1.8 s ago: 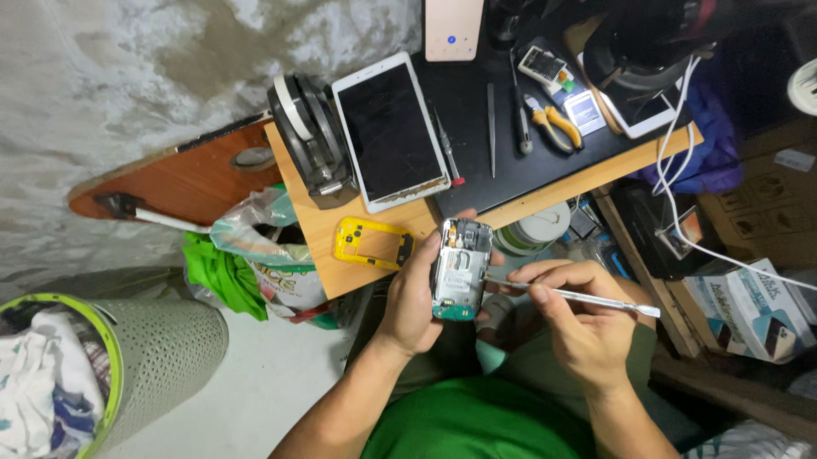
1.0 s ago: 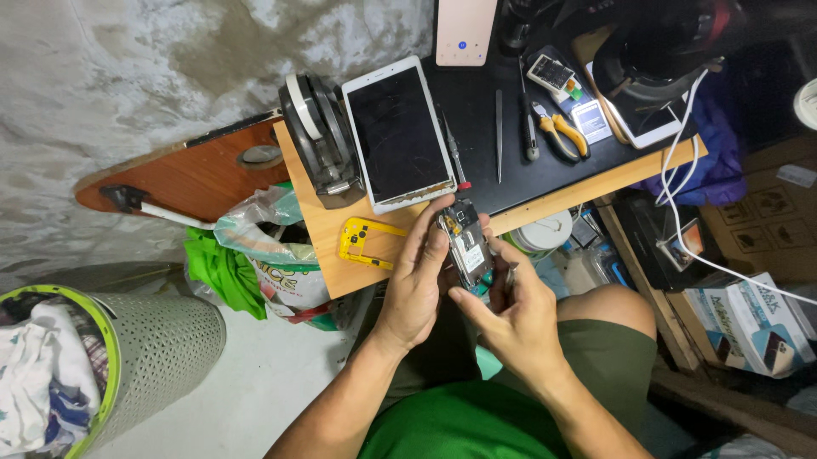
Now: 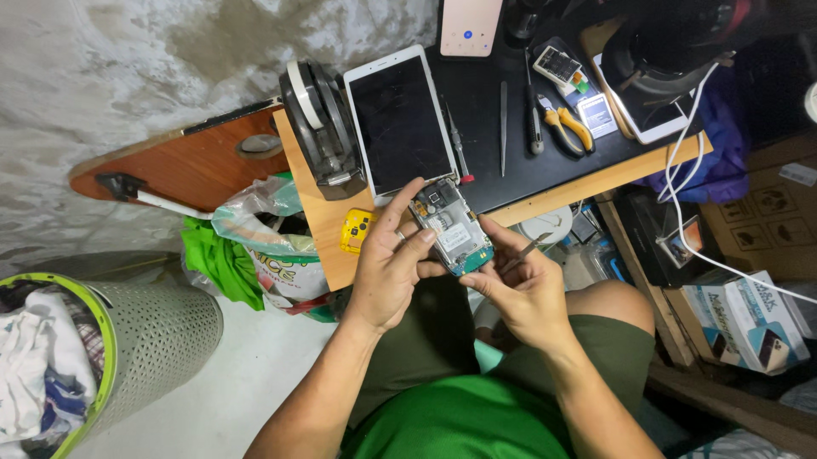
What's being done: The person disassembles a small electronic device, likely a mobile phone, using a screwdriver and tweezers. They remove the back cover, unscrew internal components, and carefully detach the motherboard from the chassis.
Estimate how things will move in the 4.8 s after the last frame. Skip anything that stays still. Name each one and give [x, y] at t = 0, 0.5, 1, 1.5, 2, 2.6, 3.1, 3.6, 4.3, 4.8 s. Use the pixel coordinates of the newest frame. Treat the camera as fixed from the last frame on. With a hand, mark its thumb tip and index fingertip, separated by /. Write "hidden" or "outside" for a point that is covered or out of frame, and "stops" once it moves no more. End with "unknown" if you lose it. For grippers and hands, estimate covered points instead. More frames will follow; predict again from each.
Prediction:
teal phone motherboard: [452, 227] [444, 225] [449, 223] [453, 226] [450, 231] [450, 230] [441, 228] [430, 229] [417, 236] [408, 233]
black phone screen with orange backing: hidden hidden hidden hidden [462, 228] [463, 228] [456, 224] [445, 225] [435, 225] [428, 219]
silver metal pry tool: [523, 252] [525, 262] [526, 264] [523, 290] [511, 302] [510, 298] [497, 298] [483, 299] [480, 296] [511, 262]
left hand: [429, 232]/[420, 182] [422, 230]/[413, 185] [427, 230]/[415, 182] [471, 262]/[428, 184] [479, 280]/[429, 187] [478, 277]/[434, 185] [470, 273]/[422, 186] [452, 278]/[416, 184] [435, 273]/[408, 184] [425, 253]/[407, 180]
right hand: [468, 278]/[482, 222] [480, 268]/[477, 239] [481, 269]/[479, 237] [480, 273]/[486, 244] [476, 283]/[481, 253] [475, 278]/[480, 254] [477, 271]/[476, 248] [463, 278]/[473, 253] [459, 276]/[467, 249] [449, 269]/[456, 232]

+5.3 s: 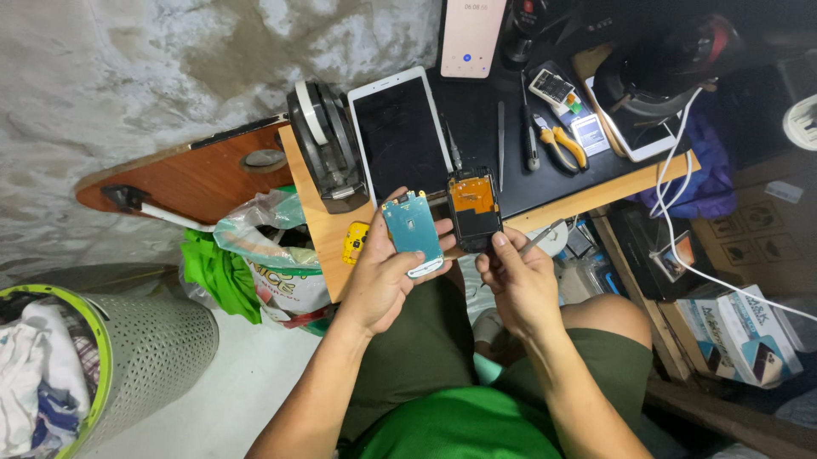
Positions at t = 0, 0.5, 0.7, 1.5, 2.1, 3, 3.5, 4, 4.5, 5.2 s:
teal phone motherboard: [412, 233] [409, 232] [406, 234] [415, 234] [431, 241] [429, 232] [459, 232] [439, 241] [391, 240] [376, 239]
black phone screen with orange backing: [475, 210] [502, 233] [535, 286] [740, 282] [765, 294] [800, 309] [784, 324] stops
silver metal pry tool: [534, 242] [621, 276] [646, 286] [749, 325] [713, 280] hidden hidden [467, 267] [483, 185] [473, 156]
left hand: [420, 255]/[406, 192] [417, 253]/[403, 189] [413, 253]/[404, 191] [410, 216]/[420, 195] [431, 221]/[440, 206] [430, 214]/[439, 196] [432, 206]/[465, 187] [411, 222]/[445, 197] [359, 213]/[400, 193] [346, 216]/[380, 196]
right hand: [500, 237]/[486, 234] [524, 254]/[511, 251] [557, 285]/[549, 283] [720, 310]/[725, 317] [695, 267]/[692, 273] [806, 341]/[801, 348] [650, 315]/[647, 320] [451, 285]/[457, 259] [490, 208]/[499, 185] [464, 195]/[464, 181]

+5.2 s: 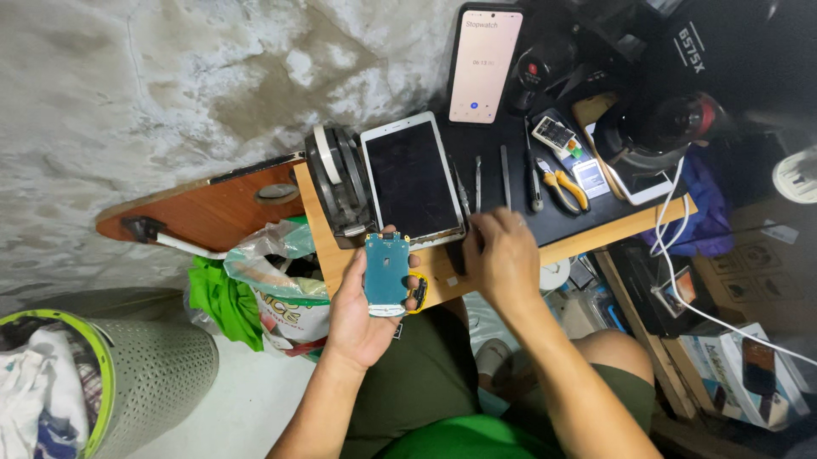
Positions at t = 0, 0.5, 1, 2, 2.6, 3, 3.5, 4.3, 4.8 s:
teal phone motherboard: [387, 273] [403, 273] [437, 276] [447, 289] [451, 286] [450, 287] [447, 292] stops
red-capped precision screwdriver: [462, 196] [465, 200] [523, 253] [522, 299] [518, 299] [513, 286] [501, 282] stops
left hand: [359, 250]/[392, 231] [378, 249]/[406, 228] [417, 243]/[449, 229] [458, 284]/[472, 264] [464, 285]/[476, 268] [454, 277]/[475, 266] [427, 259]/[469, 263] stops
right hand: [472, 232]/[473, 218] [477, 237]/[480, 224] [546, 281]/[558, 283] [525, 307]/[550, 302] [519, 300]/[537, 298] [518, 295]/[534, 276] [514, 291]/[520, 275] [509, 296]/[516, 277] [504, 293]/[517, 276]

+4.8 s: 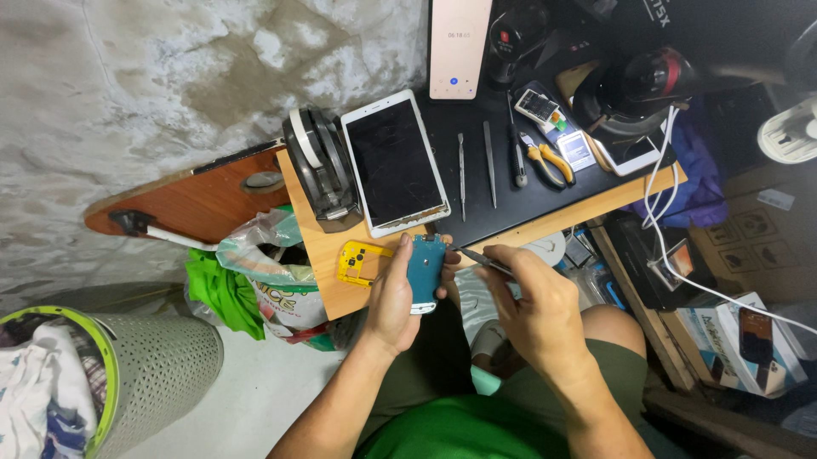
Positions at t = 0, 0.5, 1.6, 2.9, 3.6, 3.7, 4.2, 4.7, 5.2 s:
teal phone motherboard: [425, 273] [421, 271] [417, 278] hidden [413, 268] [409, 263] [405, 261] stops
red-capped precision screwdriver: [483, 260] [490, 260] [452, 249] [408, 277] [524, 280] [519, 300] [471, 311] [444, 301] [444, 300]
left hand: [403, 238]/[446, 242] [398, 234]/[440, 237] [394, 240]/[428, 246] [428, 271]/[459, 266] [385, 236]/[425, 224] [380, 231]/[419, 218] [374, 229]/[413, 213] stops
right hand: [480, 270]/[491, 252] [492, 269]/[497, 256] [442, 250]/[440, 243] [383, 281]/[383, 268] [497, 281]/[496, 268] [495, 300]/[517, 279] [464, 312]/[487, 297] [464, 318]/[459, 309] [462, 317]/[455, 294]

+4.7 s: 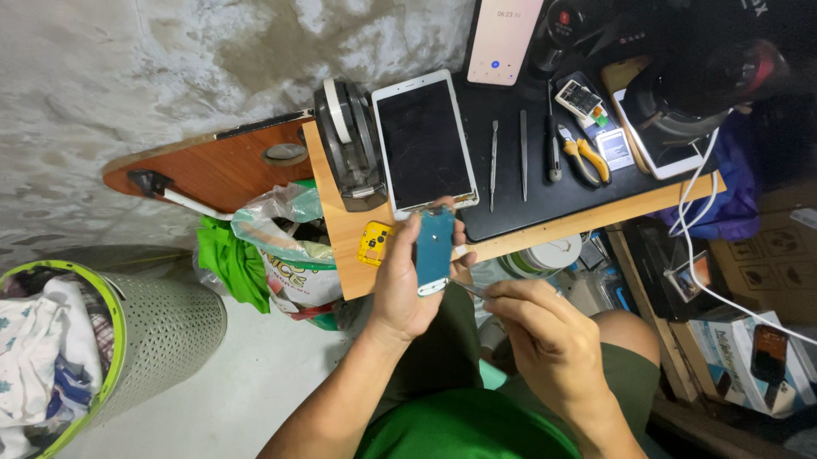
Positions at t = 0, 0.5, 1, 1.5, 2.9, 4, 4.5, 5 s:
teal phone motherboard: [434, 250] [432, 249] [431, 249] [427, 248] [430, 250] [470, 300] [467, 328] [464, 318]
red-capped precision screwdriver: [477, 293] [478, 293] [488, 295] [489, 296] [461, 293] [599, 319] [401, 231] [392, 211]
left hand: [410, 215]/[448, 201] [408, 214]/[445, 199] [409, 215]/[444, 201] [403, 212]/[440, 199] [404, 214]/[442, 203] [456, 262]/[492, 266] [460, 275]/[486, 285] [456, 271]/[481, 276]
right hand: [497, 313]/[494, 303] [495, 312]/[492, 288] [485, 314]/[494, 279] [485, 303]/[489, 281] [454, 284]/[455, 276] [585, 322]/[588, 311] [404, 231]/[400, 226] [380, 222]/[380, 212]

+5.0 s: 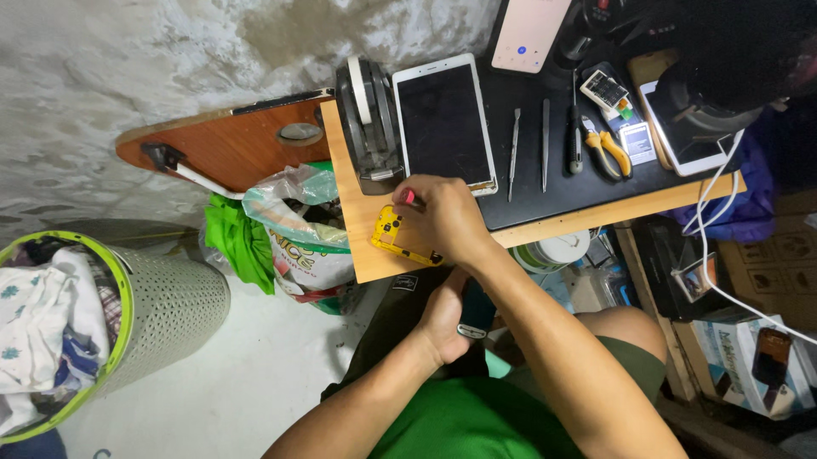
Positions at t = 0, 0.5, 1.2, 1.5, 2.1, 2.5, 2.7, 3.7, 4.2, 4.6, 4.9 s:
teal phone motherboard: [476, 309] [475, 301] [473, 330] [474, 332] [468, 338] [474, 328] [478, 321] [487, 283] [486, 284] [484, 280] [478, 280]
red-capped precision screwdriver: [411, 198] [456, 216] [436, 261] [432, 267] [358, 232] [305, 206] [404, 205] [558, 286] [539, 286] [523, 272] [524, 270]
yellow phone frame: [406, 236] [406, 236] [401, 235] [404, 234] [330, 230] [284, 212] hidden hidden hidden hidden hidden
left hand: [470, 262]/[495, 268] [464, 260]/[494, 270] [465, 274]/[490, 278] [466, 277]/[492, 282] [471, 277]/[503, 281] [473, 280]/[499, 283] [491, 293]/[503, 280] [473, 246]/[503, 233] [470, 243]/[503, 234] [471, 245]/[500, 235] [472, 245]/[495, 233]
right hand: [399, 208]/[399, 198] [458, 217]/[451, 209] [434, 269]/[431, 250] [431, 270]/[427, 249] [374, 257]/[368, 242] [302, 209]/[305, 193] [384, 214]/[391, 196] [547, 289]/[584, 274] [531, 285]/[564, 279] [531, 285]/[549, 281] [535, 287]/[541, 272]

